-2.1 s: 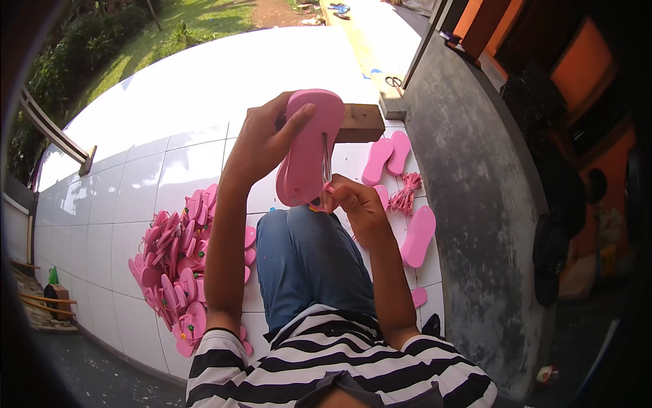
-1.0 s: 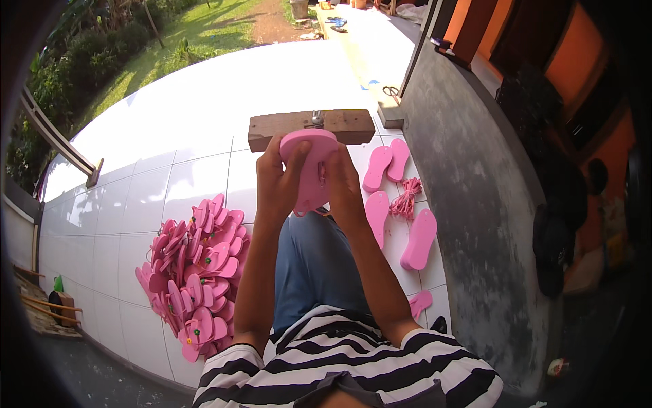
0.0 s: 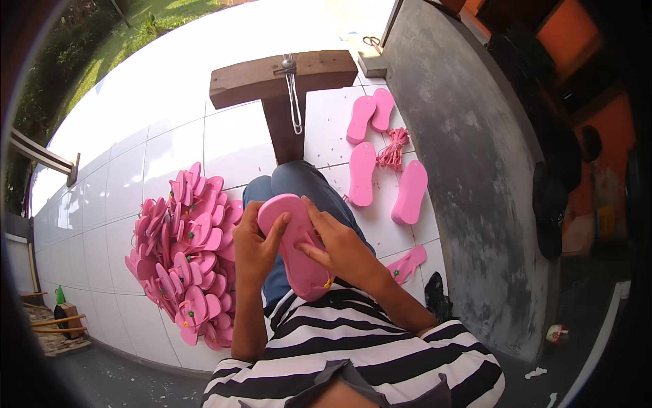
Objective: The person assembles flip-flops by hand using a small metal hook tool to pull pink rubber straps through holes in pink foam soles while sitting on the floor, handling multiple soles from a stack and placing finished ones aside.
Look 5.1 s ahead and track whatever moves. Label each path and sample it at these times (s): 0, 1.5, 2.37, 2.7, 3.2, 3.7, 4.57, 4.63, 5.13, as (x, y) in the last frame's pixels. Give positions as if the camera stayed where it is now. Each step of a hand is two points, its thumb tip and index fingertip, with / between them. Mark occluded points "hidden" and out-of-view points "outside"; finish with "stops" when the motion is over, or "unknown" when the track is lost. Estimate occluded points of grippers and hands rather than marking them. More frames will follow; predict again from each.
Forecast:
pink flip-flop with yellow flower: (296, 246) (342, 160) (310, 182) (250, 199) (160, 238) (169, 230) stops
pink flip-flop with green flower: (404, 266) (406, 207) (331, 198) (270, 193) (180, 235) (187, 229) stops
pink foam sole: (362, 173) (362, 173) (362, 173) (362, 173) (362, 173) (362, 166) (318, 201) (317, 203) (298, 159)
left hand: (289, 215)/(278, 212) (336, 210)/(324, 191) (312, 247)/(301, 224) (279, 257)/(263, 236) (175, 243)/(175, 245) (185, 251)/(167, 260) (322, 206)/(305, 174) (320, 207)/(309, 184) (299, 182)/(288, 168)
right hand: (302, 243)/(305, 196) (392, 269)/(425, 238) (314, 248)/(361, 196) (296, 257)/(298, 205) (281, 233)/(277, 205) (349, 184)/(371, 169) (320, 233)/(351, 205) (311, 234)/(341, 202) (313, 177)/(318, 154)

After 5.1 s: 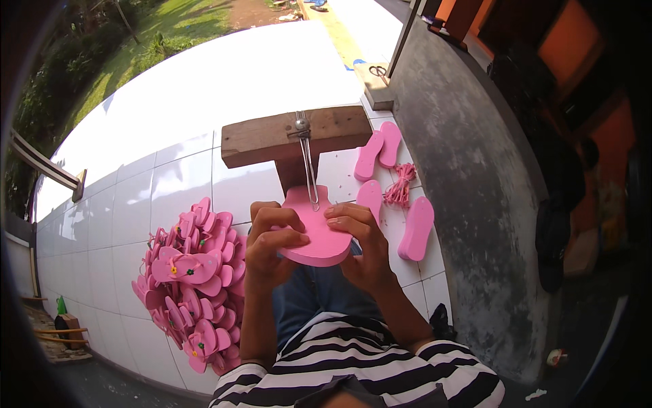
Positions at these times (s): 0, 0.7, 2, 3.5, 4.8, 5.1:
pink foam sole: (314, 226) (315, 217) (298, 160) (271, 151) stops
pink foam sole: (417, 227) (417, 227) (417, 227) (408, 222) (328, 209) (325, 199)
left hand: (313, 243)/(304, 235) (317, 229)/(299, 212) (300, 141)/(284, 108) (285, 179)/(252, 145) (314, 214)/(298, 197) (307, 203)/(287, 185)
right hand: (328, 240)/(333, 221) (331, 221)/(335, 201) (324, 189)/(325, 173) (380, 245)/(418, 227) (335, 221)/(350, 189) (334, 206)/(348, 176)

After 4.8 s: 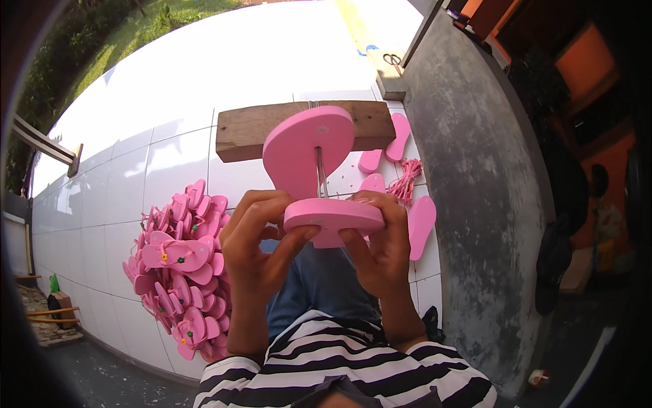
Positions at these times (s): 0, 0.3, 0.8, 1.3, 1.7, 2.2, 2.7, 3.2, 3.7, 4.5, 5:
pink foam sole: (332, 217) (329, 206) (319, 162) (316, 170) stops
pink strap with green flower: hidden hidden hidden hidden hidden hidden hidden (378, 247) (333, 282) (303, 281) (338, 264)
pink rubber strap: hidden hidden hidden hidden hidden hidden hidden (385, 243) (404, 244) (378, 268) hidden
left hand: (316, 225)/(300, 205) (310, 212)/(288, 190) (299, 162)/(268, 146) (284, 211)/(280, 203) (274, 219)/(277, 213) (273, 219)/(276, 213) (271, 220)/(273, 214) (387, 245)/(388, 229) (372, 247)/(368, 261) (292, 256)/(313, 260) (335, 266)/(341, 251)
right hand: (339, 232)/(360, 199) (340, 215)/(359, 182) (325, 168)/(382, 143) (323, 209)/(326, 197) (329, 241)/(328, 237) (339, 244)/(341, 241) (364, 255)/(365, 252) (389, 242)/(381, 236) (402, 232)/(403, 243) (383, 266)/(390, 260) (341, 249)/(333, 236)

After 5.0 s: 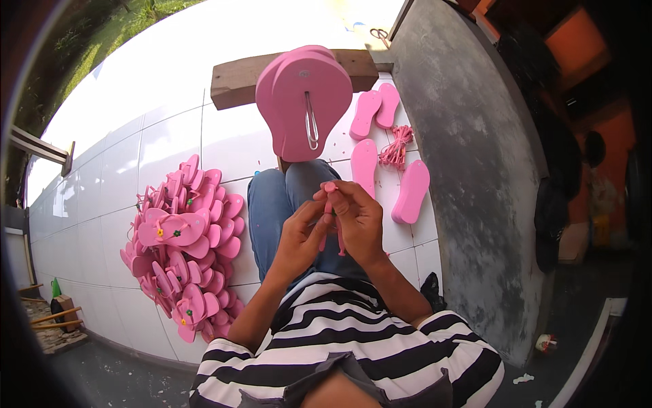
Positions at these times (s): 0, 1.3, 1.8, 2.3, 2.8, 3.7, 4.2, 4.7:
pink foam sole: (309, 106) (292, 117) (301, 120) (305, 108) (313, 120) (291, 194) (299, 193) (348, 169)
pink strap with green flower: (332, 214) (300, 139) (300, 128) (308, 142) (317, 171) (312, 236) (304, 236) (306, 220)
left hand: (330, 216)/(335, 202) (288, 94)/(281, 72) (292, 110)/(281, 85) (287, 102)/(278, 76) (300, 120)/(297, 97) (300, 199)/(289, 180) (289, 205)/(265, 188) (287, 195)/(275, 169)
right hand: (334, 195)/(325, 184) (309, 144)/(312, 134) (320, 123)/(338, 98) (315, 139)/(314, 129) (310, 124)/(298, 102) (298, 215)/(310, 201) (329, 191)/(298, 192) (354, 177)/(363, 156)

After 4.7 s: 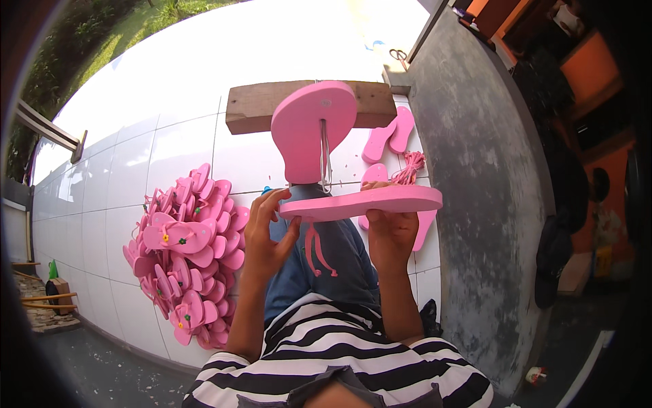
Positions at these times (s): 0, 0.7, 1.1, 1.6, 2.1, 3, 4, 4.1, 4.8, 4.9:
pink foam sole: (361, 203) (338, 203) (338, 137) (335, 127) stops
pink strap with green flower: (314, 248) (349, 237) (332, 220) (332, 220) (329, 227) (329, 227) (332, 210) (333, 209) (327, 223) (327, 221)
left hand: (297, 219)/(288, 194) (323, 197)/(310, 180) (323, 140)/(303, 137) (291, 148)/(311, 147) (315, 159)/(320, 142) (291, 162)/(303, 158) (325, 245)/(320, 237) (322, 245)/(317, 236) (329, 228)/(325, 219) (328, 229)/(324, 221)
right hand: (365, 212)/(377, 191) (341, 201)/(353, 171) (334, 150)/(365, 115) (350, 167)/(365, 159) (348, 165)/(350, 157) (340, 183)/(335, 162) (333, 235)/(331, 229) (337, 233)/(335, 228) (327, 234)/(322, 217) (328, 232)/(324, 216)

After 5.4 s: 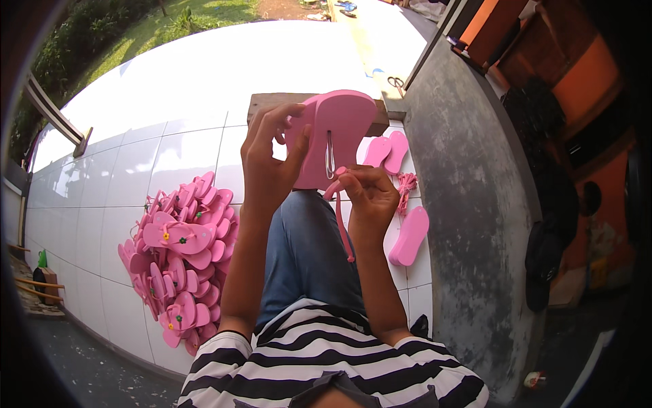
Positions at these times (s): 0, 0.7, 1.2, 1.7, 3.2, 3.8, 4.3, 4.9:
pink foam sole: (334, 137) (338, 143) (334, 139) (338, 154) (310, 239) (314, 213) (310, 175) (312, 138)
pink strap with green flower: (339, 209) (331, 215) (354, 217) (350, 215) (299, 273) (307, 258) (315, 240) (303, 225)
left hand: (305, 127)/(301, 112) (329, 133)/(326, 114) (326, 119)/(317, 109) (313, 146)/(322, 133) (296, 199)/(294, 185) (327, 225)/(309, 207) (324, 174)/(296, 144) (303, 143)/(280, 118)
right hand: (340, 180)/(344, 172) (325, 181)/(326, 179) (330, 164)/(329, 160) (365, 159)/(370, 131) (306, 257)/(317, 257) (338, 214)/(341, 196) (336, 191)/(344, 185) (322, 161)/(335, 139)

